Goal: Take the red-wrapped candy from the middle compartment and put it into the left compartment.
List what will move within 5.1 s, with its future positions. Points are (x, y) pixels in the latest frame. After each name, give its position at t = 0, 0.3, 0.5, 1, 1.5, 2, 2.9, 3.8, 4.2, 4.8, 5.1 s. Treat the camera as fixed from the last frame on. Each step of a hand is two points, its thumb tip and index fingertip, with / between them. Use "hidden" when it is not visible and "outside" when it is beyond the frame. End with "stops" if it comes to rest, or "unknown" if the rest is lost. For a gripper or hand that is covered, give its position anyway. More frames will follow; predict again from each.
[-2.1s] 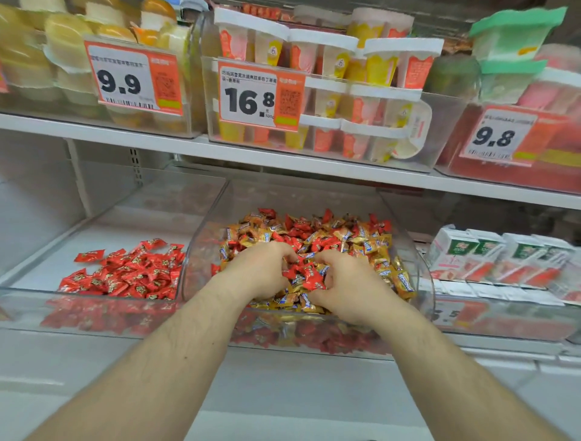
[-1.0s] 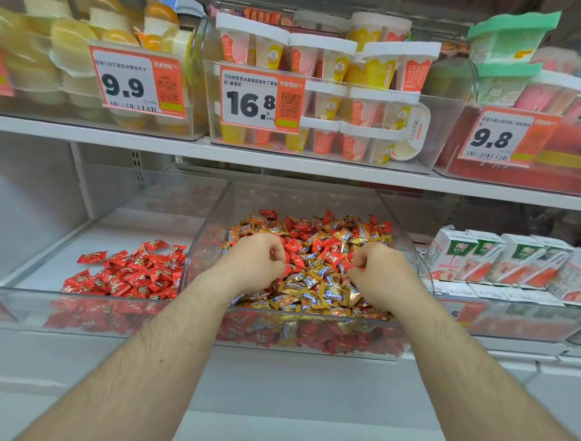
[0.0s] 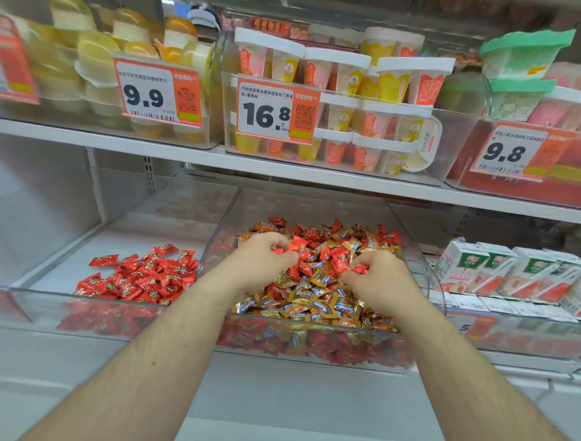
red-wrapped candies: (293, 246) (225, 215) (173, 224) (132, 256) hidden hidden hidden hidden hidden hidden hidden
red-wrapped candies: (360, 269) (300, 243) (229, 239) (145, 264) hidden hidden hidden hidden hidden hidden hidden
left hand: (298, 251)/(295, 249) (228, 221)/(227, 225) (176, 232)/(172, 236) (126, 270)/(133, 233) (65, 275)/(99, 255) (53, 275)/(83, 261) (210, 251)/(232, 244) (258, 271)/(273, 257) (250, 273)/(269, 254) (272, 273)/(292, 265) (256, 255)/(284, 256)
right hand: (345, 270)/(350, 274) (300, 259)/(301, 267) (228, 249)/(235, 262) (134, 268)/(146, 258) (147, 306)/(127, 318) (95, 291)/(83, 291) (253, 244)/(237, 250) (273, 251)/(287, 256) (291, 290)/(285, 266) (360, 273)/(347, 253) (335, 287)/(329, 258)

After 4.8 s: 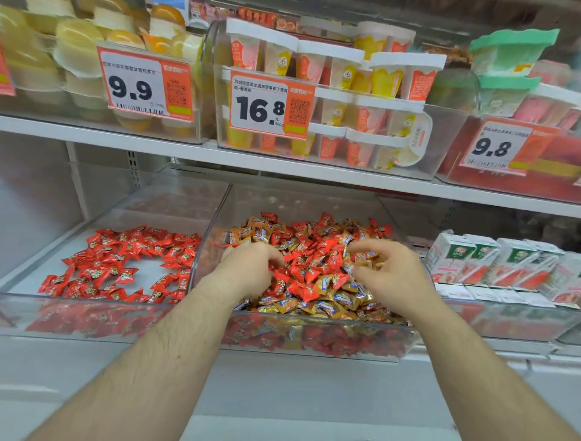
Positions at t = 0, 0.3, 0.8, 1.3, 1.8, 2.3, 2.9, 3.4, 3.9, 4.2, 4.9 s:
red-wrapped candies: hidden hidden (273, 263) (283, 268) (265, 249) (260, 225) (128, 232) (98, 247) hidden hidden hidden
red-wrapped candies: hidden hidden hidden (325, 266) (339, 245) (291, 274) (201, 223) hidden hidden hidden hidden
left hand: (267, 269)/(286, 260) (251, 251)/(279, 252) (279, 264)/(274, 274) (285, 267)/(279, 264) (276, 248)/(258, 265) (270, 219)/(264, 235) (122, 216)/(129, 224) (109, 221)/(116, 215) (225, 221)/(229, 203) (268, 246)/(276, 233) (256, 264)/(271, 246)
right hand: (354, 267)/(342, 247) (330, 281)/(323, 253) (364, 251)/(338, 247) (330, 274)/(312, 250) (329, 241)/(328, 246) (275, 293)/(298, 276) (184, 246)/(196, 239) (124, 258)/(138, 231) (262, 236)/(246, 240) (321, 236)/(307, 241) (287, 286)/(288, 276)

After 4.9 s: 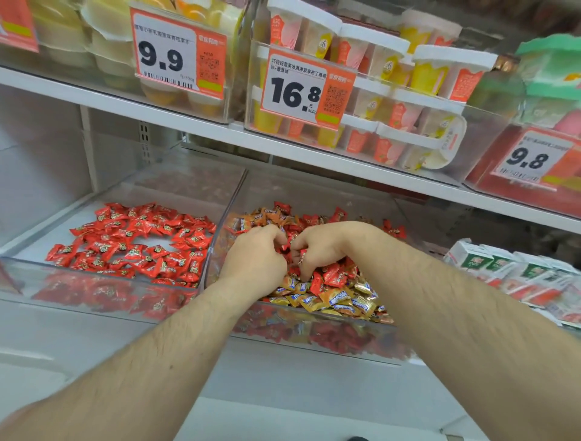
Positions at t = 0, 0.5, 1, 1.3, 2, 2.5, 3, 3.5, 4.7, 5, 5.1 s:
red-wrapped candies: hidden hidden hidden hidden (310, 260) (318, 274) (284, 245) (305, 263) (130, 221) hidden hidden
red-wrapped candies: hidden hidden hidden (373, 287) (411, 274) (366, 274) (412, 274) (378, 264) (160, 229) hidden hidden
left hand: (270, 253)/(286, 237) (281, 253)/(295, 247) (357, 307)/(333, 273) (297, 283)/(296, 246) (305, 260)/(306, 256) (322, 286)/(333, 274) (285, 224)/(290, 222) (309, 266)/(308, 256) (115, 238)/(132, 187) (126, 238)/(134, 183) (152, 226)/(164, 181)
right hand: (298, 279)/(300, 268) (338, 265)/(331, 258) (376, 279)/(375, 272) (371, 300)/(355, 278) (391, 258)/(387, 256) (344, 272)/(356, 284) (402, 259)/(391, 246) (375, 270)/(372, 261) (146, 239)/(146, 208) (187, 222)/(177, 210) (209, 210)/(195, 205)

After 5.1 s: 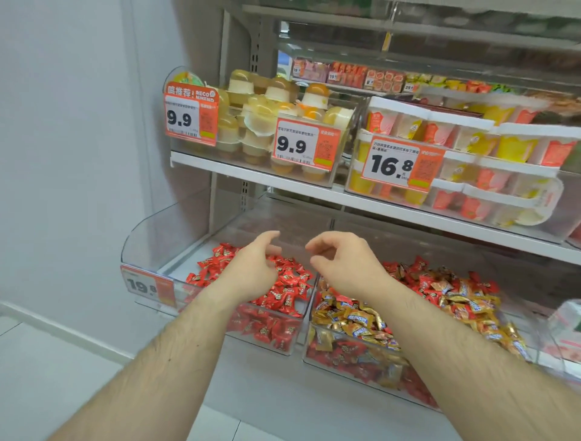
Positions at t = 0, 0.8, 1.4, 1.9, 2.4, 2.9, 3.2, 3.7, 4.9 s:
red-wrapped candies: hidden hidden hidden hidden (393, 308) (373, 290) hidden hidden hidden
red-wrapped candies: hidden hidden hidden hidden (457, 321) (488, 312) (467, 307) (478, 294) (498, 301)
left hand: (269, 264)/(278, 229) (359, 295)/(369, 275) (359, 300)/(369, 288) (381, 298)/(401, 299) (407, 319)/(419, 316) (381, 276)/(386, 272) (411, 342)/(398, 335) (402, 349)/(392, 328) (370, 282)/(365, 284)
right hand: (316, 255)/(305, 250) (365, 287)/(362, 286) (381, 298)/(397, 314) (492, 277)/(456, 309) (446, 327)/(444, 310) (491, 318)/(479, 299) (464, 310)/(461, 304) (472, 307)/(483, 307) (470, 302)/(488, 315)

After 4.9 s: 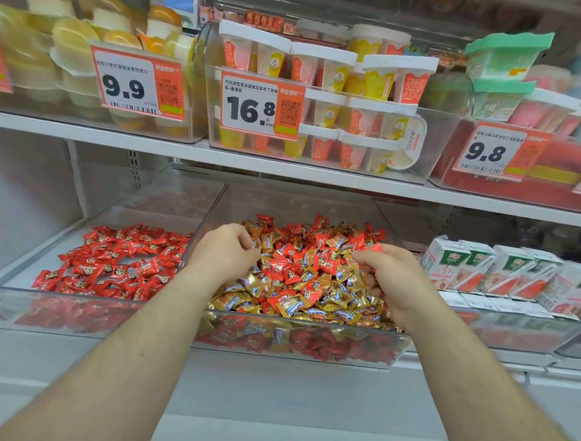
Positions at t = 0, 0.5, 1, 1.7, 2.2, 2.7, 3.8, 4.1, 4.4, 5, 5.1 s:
red-wrapped candies: hidden (270, 235) (285, 255) (278, 224) (127, 228) hidden hidden hidden hidden hidden hidden
red-wrapped candies: (372, 248) (369, 246) (373, 251) (345, 244) (183, 235) hidden hidden hidden hidden hidden hidden
left hand: (258, 248)/(253, 251) (282, 236)/(271, 242) (312, 264)/(298, 261) (268, 215)/(268, 224) (111, 233)/(114, 239) (114, 241)/(113, 214) (246, 268)/(264, 252) (235, 270)/(256, 252) (262, 261)/(274, 261) (282, 284)/(290, 268) (278, 280)/(286, 265)
right hand: (350, 254)/(363, 264) (346, 251)/(361, 261) (351, 255)/(364, 266) (331, 243)/(338, 247) (164, 235)/(165, 244) (146, 209)/(170, 220) (269, 253)/(275, 264) (249, 266)/(257, 263) (268, 249)/(281, 273) (349, 240)/(329, 280) (359, 234)/(343, 263)

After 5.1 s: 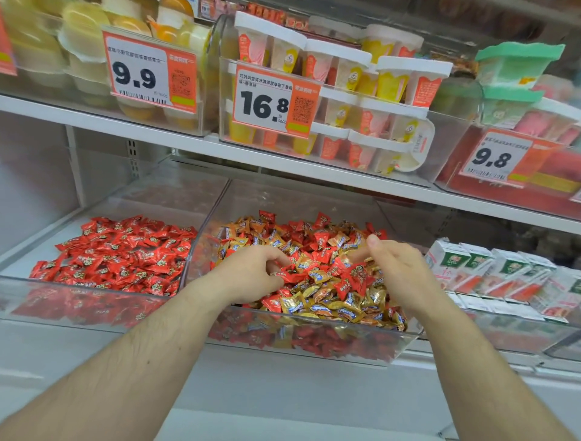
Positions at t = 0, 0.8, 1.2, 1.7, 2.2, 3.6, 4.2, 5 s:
red-wrapped candies: hidden (343, 281) (388, 265) (352, 272) (389, 252) (221, 230) hidden hidden
left hand: (282, 277)/(291, 262) (281, 278)/(270, 279) (275, 279)/(259, 279) (266, 242)/(281, 247) (293, 244)/(289, 258) (108, 196)/(133, 208) (106, 214)/(96, 207) (222, 246)/(229, 216)
right hand: (366, 233)/(349, 262) (337, 292)/(336, 268) (384, 261)/(372, 245) (342, 279)/(344, 263) (377, 264)/(388, 258) (205, 218)/(215, 224) (141, 192)/(172, 211) (309, 229)/(303, 235)

